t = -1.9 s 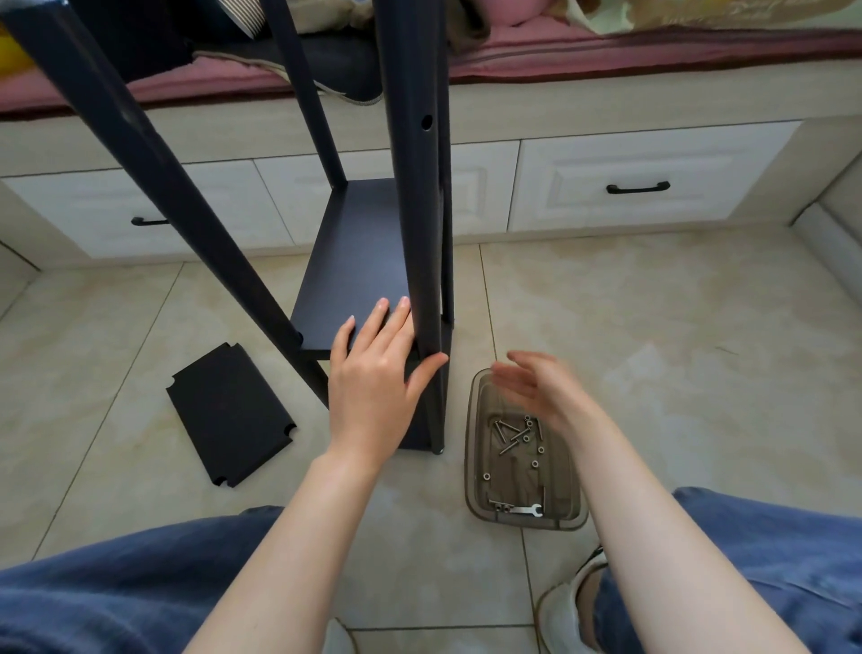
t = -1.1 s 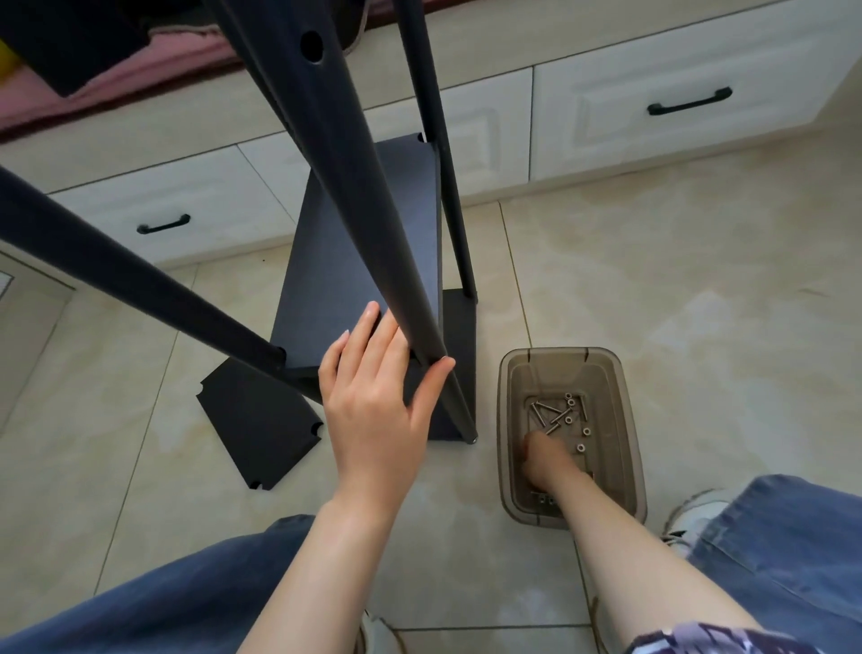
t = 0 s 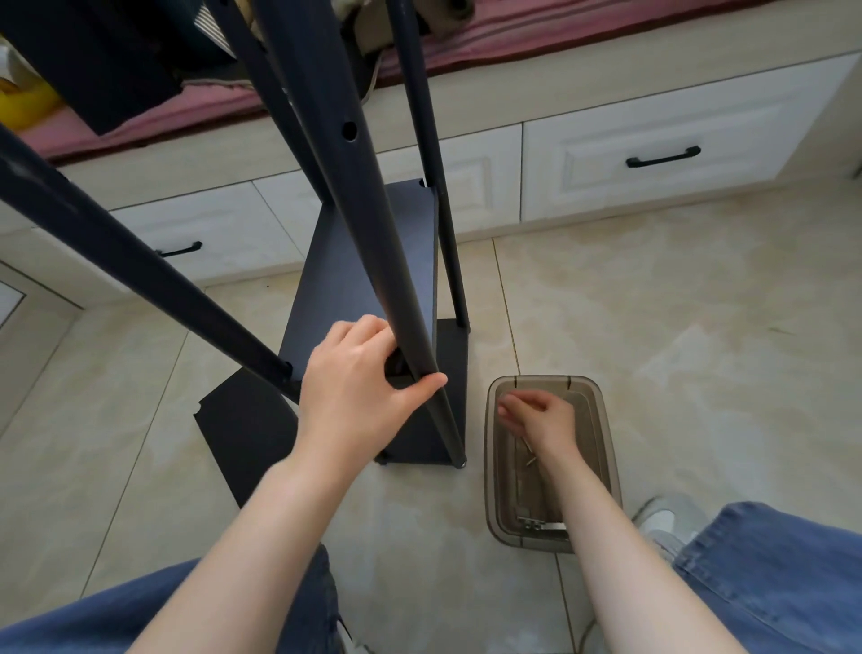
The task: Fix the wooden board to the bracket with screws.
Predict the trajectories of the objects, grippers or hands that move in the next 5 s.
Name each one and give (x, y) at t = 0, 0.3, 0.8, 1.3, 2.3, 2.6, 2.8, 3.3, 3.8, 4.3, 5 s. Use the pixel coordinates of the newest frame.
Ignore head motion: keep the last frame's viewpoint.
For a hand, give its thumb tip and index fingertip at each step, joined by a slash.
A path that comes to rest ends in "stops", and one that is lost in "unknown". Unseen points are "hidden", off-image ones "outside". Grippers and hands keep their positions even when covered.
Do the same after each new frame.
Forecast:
black shelf rack with four poles: (366, 281) (363, 279) (329, 266) (229, 276) (244, 376) (270, 387) (288, 384) (286, 384) (284, 380) (287, 368) (293, 386)
left hand: (442, 372)/(415, 346) (441, 374)/(429, 310) (402, 351)/(390, 289) (255, 346)/(256, 289) (266, 445)/(257, 411) (298, 454)/(287, 423) (311, 453)/(302, 422) (303, 455)/(310, 456) (310, 442)/(265, 463) (315, 437)/(324, 395) (326, 467)/(325, 425)
right hand: (505, 403)/(507, 396) (473, 336)/(476, 341) (405, 342)/(409, 353) (317, 333)/(326, 341) (304, 383)/(317, 384) (328, 391)/(340, 391) (346, 391)/(356, 392) (339, 394)/(353, 391) (336, 387)/(353, 384) (339, 383)/(354, 380) (337, 430)/(334, 434)

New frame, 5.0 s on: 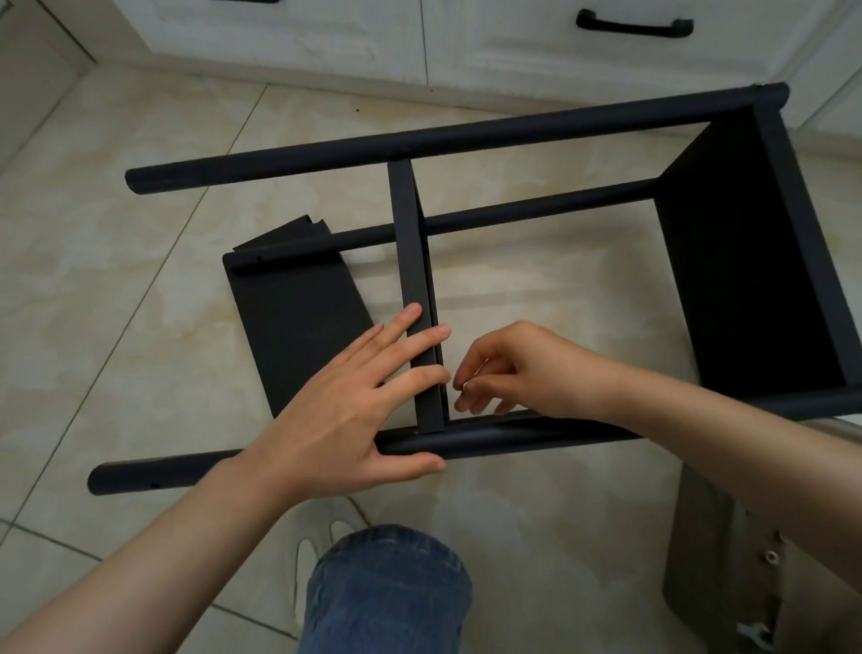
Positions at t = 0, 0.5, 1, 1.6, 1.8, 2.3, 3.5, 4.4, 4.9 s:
right hand: (463, 383)/(457, 388) (439, 413)/(439, 409) (439, 419)/(430, 418) (437, 424)/(427, 423) (435, 425)/(432, 427) (435, 424)/(439, 431) (435, 425)/(446, 432) (430, 429)/(436, 433) (436, 429)/(443, 435)

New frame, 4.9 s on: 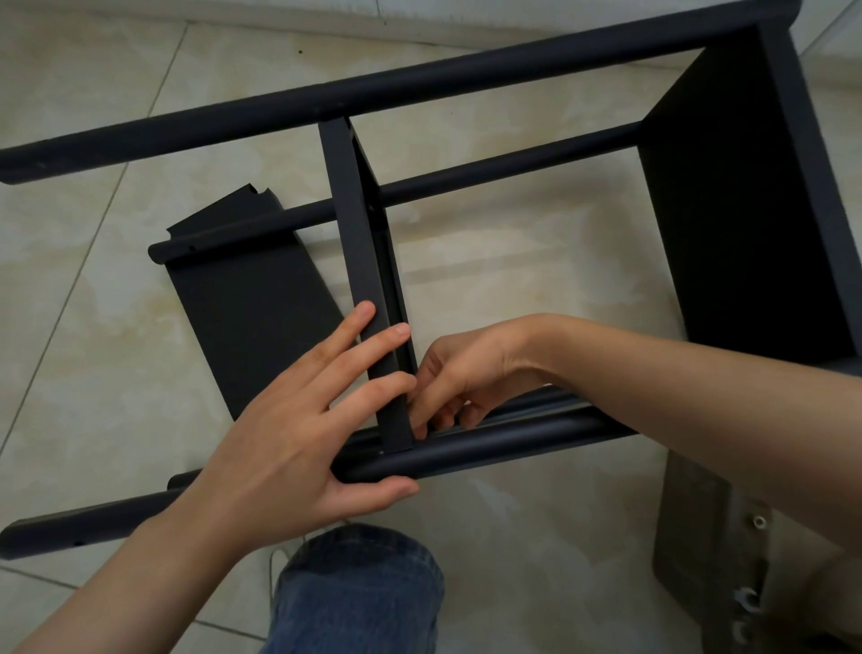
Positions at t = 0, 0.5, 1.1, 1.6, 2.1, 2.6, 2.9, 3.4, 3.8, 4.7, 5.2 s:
black shelf rack with four poles: (373, 276) (373, 278) (372, 278) (372, 277) (372, 277) (368, 281) (366, 287) (370, 295) (373, 293) (384, 280) (380, 247)
left hand: (424, 478)/(416, 381) (422, 479)/(415, 382) (422, 479)/(415, 382) (422, 479)/(415, 379) (422, 478)/(415, 381) (421, 477)/(413, 378) (415, 480)/(410, 364) (335, 525)/(395, 440) (382, 462)/(391, 511) (326, 424)/(296, 395) (285, 365)/(265, 335)
right hand: (409, 430)/(416, 438) (406, 430)/(411, 435) (402, 430)/(403, 441) (402, 429)/(408, 438) (401, 429)/(407, 437) (403, 431)/(405, 444) (419, 433)/(412, 440) (444, 456)/(412, 416) (441, 448)/(448, 430) (486, 402)/(469, 405) (526, 350)/(481, 357)

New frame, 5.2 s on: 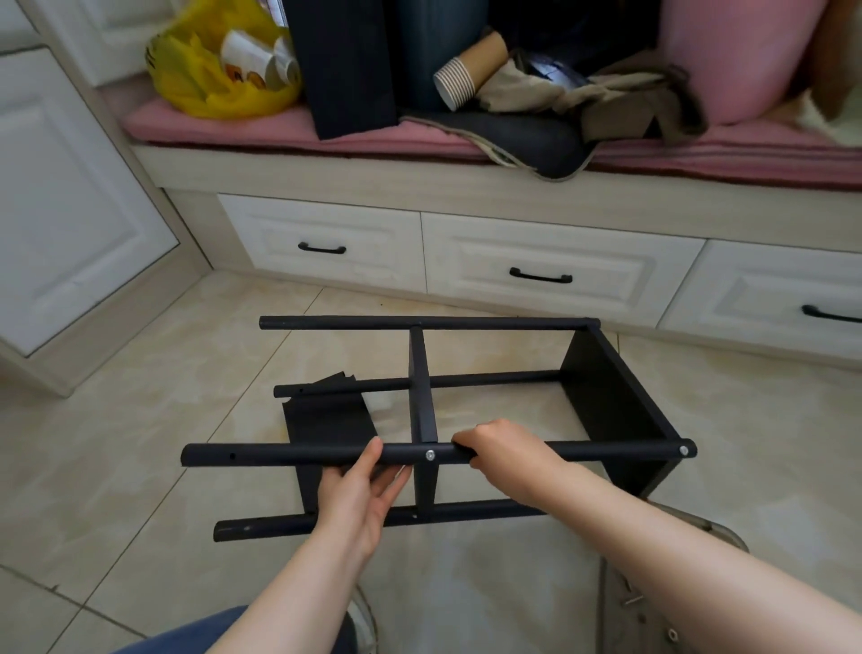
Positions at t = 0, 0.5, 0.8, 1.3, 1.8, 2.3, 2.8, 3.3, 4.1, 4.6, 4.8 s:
black shelf rack with four poles: (423, 402) (409, 330) (418, 303) (451, 303) (455, 380) (426, 395) (436, 381) (495, 371) (542, 341) (522, 346) (510, 353)
left hand: (382, 443)/(368, 437) (381, 303)/(356, 288) (401, 281)/(384, 259) (427, 307)/(421, 275) (429, 396)/(428, 366) (393, 402)/(368, 380) (388, 377)/(358, 370) (413, 344)/(399, 331) (395, 295)/(394, 259) (367, 295)/(359, 269) (360, 293)/(349, 270)
right hand: (480, 451)/(461, 455) (469, 378)/(451, 371) (464, 379)/(447, 363) (476, 411)/(478, 380) (597, 319)/(611, 319) (581, 303)/(596, 273) (592, 292)/(591, 270) (662, 311)/(662, 284) (703, 349)/(717, 319) (649, 397)/(671, 383) (642, 412)/(661, 407)

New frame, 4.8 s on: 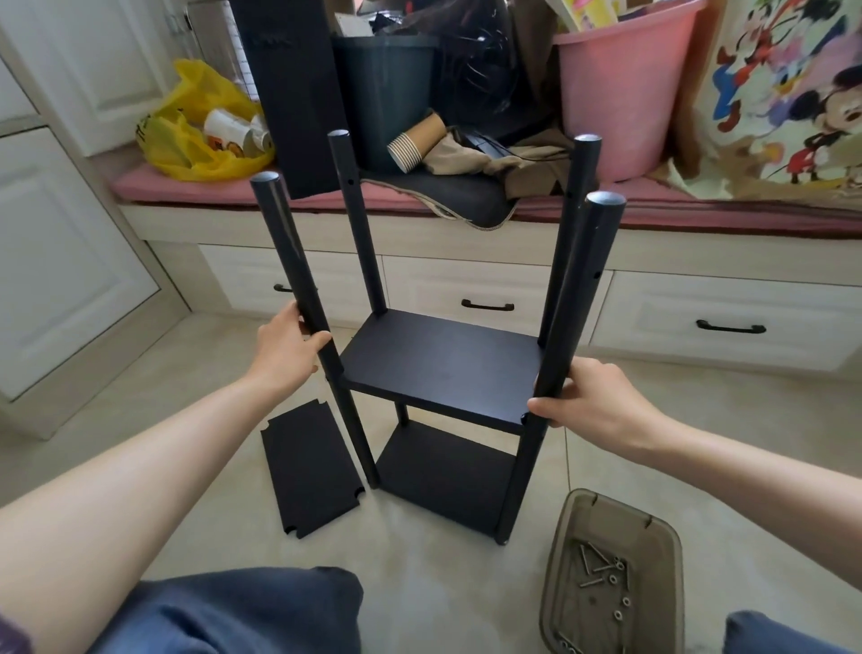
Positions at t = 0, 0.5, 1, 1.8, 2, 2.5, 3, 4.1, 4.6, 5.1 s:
black shelf rack with four poles: (438, 365) (442, 374) (434, 378) (428, 381) (430, 385) (427, 380) (426, 381) (438, 383) stops
left hand: (325, 327)/(317, 310) (401, 378)/(408, 384) (494, 467)/(515, 392) (522, 480)/(506, 404) (470, 478)/(460, 459) (483, 433)/(496, 441) (486, 445)/(501, 448) (517, 484)/(505, 455) stops
right hand: (529, 401)/(538, 396) (517, 408)/(524, 397) (497, 436)/(501, 429) (491, 430)/(498, 424) (492, 429)/(500, 421) (495, 430)/(500, 422) (496, 434)/(497, 424) (589, 570)/(589, 573) (568, 633)/(579, 642) (557, 644)/(561, 642)

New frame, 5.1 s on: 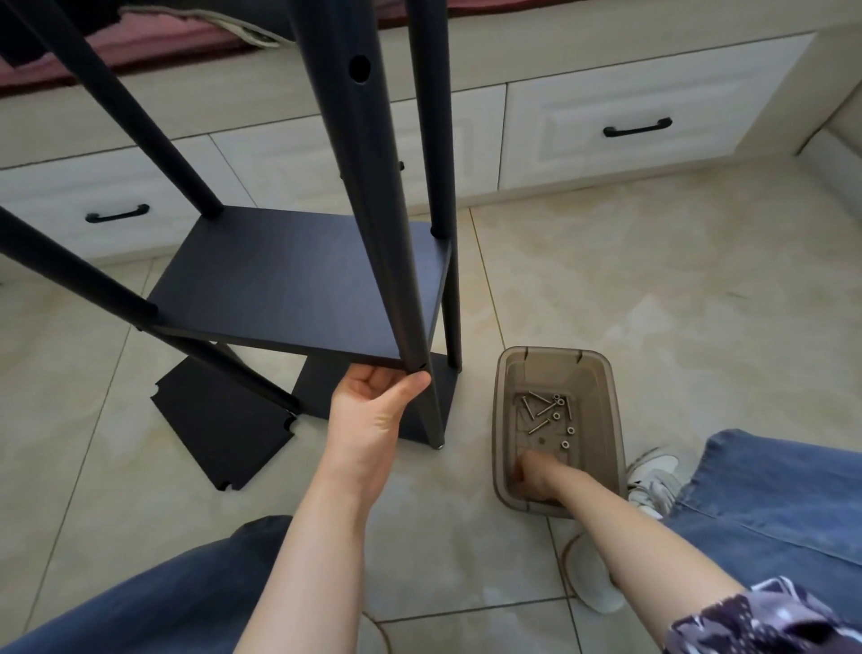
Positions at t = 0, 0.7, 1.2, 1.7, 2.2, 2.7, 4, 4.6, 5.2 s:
black shelf rack with four poles: (304, 283) (306, 283) (308, 283) (308, 287) (300, 292) (297, 289) (293, 289) (290, 289) (286, 291)
silver screw: hidden hidden hidden (517, 407) (453, 388) (430, 389) (422, 379) stops
left hand: (425, 378)/(412, 344) (425, 377)/(410, 342) (427, 379)/(411, 341) (428, 377)/(411, 342) (432, 381)/(413, 346) (427, 376)/(413, 347) (387, 337)/(409, 346) stops
right hand: (515, 487)/(519, 482) (532, 491)/(530, 475) (545, 465)/(535, 462) (518, 419)/(525, 410) (455, 409)/(462, 394) (432, 407)/(434, 387) (424, 384)/(425, 376) (420, 381)/(425, 372) (415, 382)/(417, 353)

